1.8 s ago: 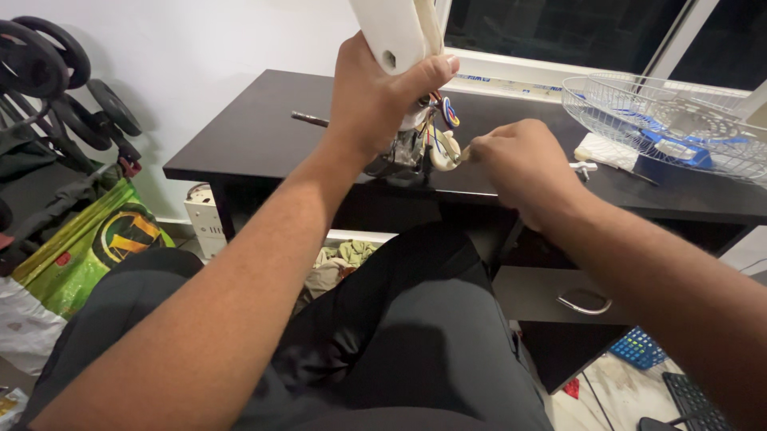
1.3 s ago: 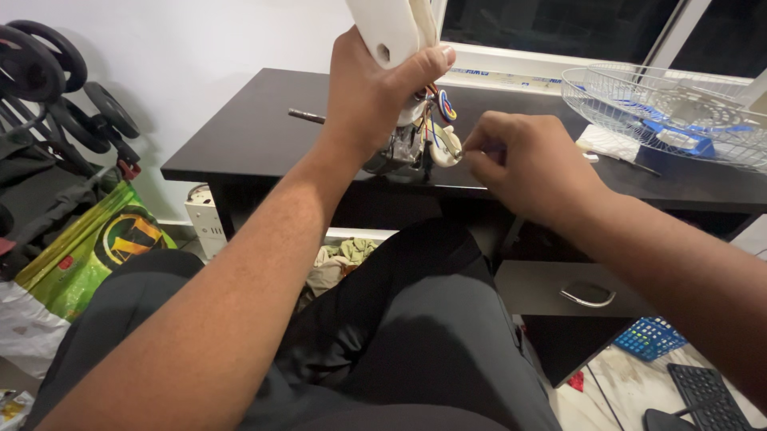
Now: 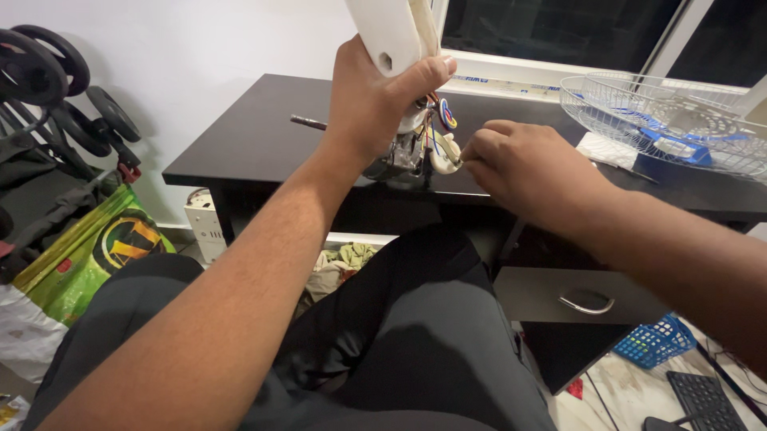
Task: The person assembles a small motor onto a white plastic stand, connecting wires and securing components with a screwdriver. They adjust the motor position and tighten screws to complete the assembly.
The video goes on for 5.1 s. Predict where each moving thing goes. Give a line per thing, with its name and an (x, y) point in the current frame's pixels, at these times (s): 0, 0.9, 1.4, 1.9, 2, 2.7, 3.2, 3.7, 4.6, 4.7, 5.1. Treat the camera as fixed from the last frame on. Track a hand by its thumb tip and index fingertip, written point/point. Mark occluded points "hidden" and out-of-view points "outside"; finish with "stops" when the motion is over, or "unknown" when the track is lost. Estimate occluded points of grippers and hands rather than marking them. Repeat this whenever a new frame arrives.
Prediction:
white fan stand with attached motor: (399, 81) (384, 80) (384, 80) (389, 65) (386, 63) (379, 61) (374, 56) (374, 62) (364, 79) (364, 78) (390, 87)
thin blue stick tool: (461, 162) hidden hidden hidden hidden hidden hidden hidden (529, 162) stops
left hand: (447, 68)/(434, 68) (420, 54)/(418, 56) (397, 29)/(405, 42) (398, 11)/(404, 28) (394, 14)/(399, 37) (399, 24)/(398, 47) (399, 1)/(367, 34) (397, 33)/(385, 46) (358, 75)/(369, 56) (358, 73)/(374, 58) (398, 81)/(406, 100)
right hand: (468, 168)/(473, 162) (515, 145)/(508, 142) (509, 156)/(526, 138) (506, 155)/(522, 149) (506, 155)/(521, 151) (507, 154)/(519, 154) (504, 148)/(513, 148) (481, 164)/(491, 160) (448, 132)/(454, 158) (442, 137)/(444, 148) (447, 173)/(495, 160)

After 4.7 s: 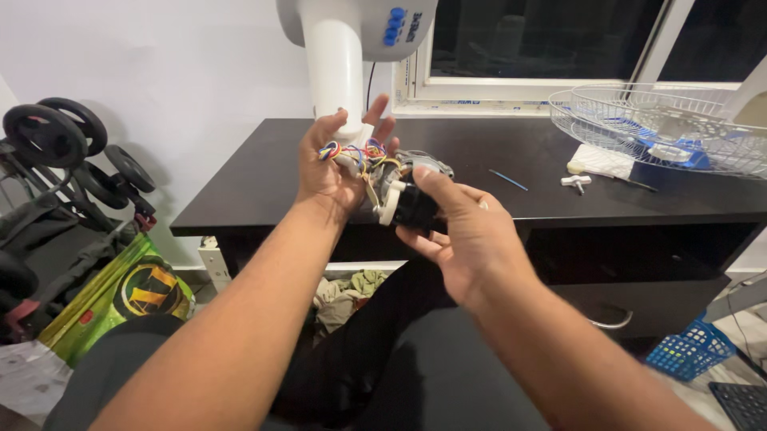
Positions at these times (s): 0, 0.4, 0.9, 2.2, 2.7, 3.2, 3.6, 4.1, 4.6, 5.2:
white fan stand with attached motor: (346, 120) (373, 125) (357, 115) (392, 25) (385, 64) (376, 76) (378, 75) (367, 86) stops
left hand: (341, 116)/(357, 98) (381, 118)/(393, 133) (362, 83)/(400, 107) outside (437, 9)/outside (412, 4)/outside (414, 9)/(383, 10) (397, 7)/(362, 7) (400, 20)/(393, 19) (405, 19)/(398, 20)
right hand: (423, 170)/(430, 178) (432, 204)/(480, 186) (446, 181)/(491, 127) unknown

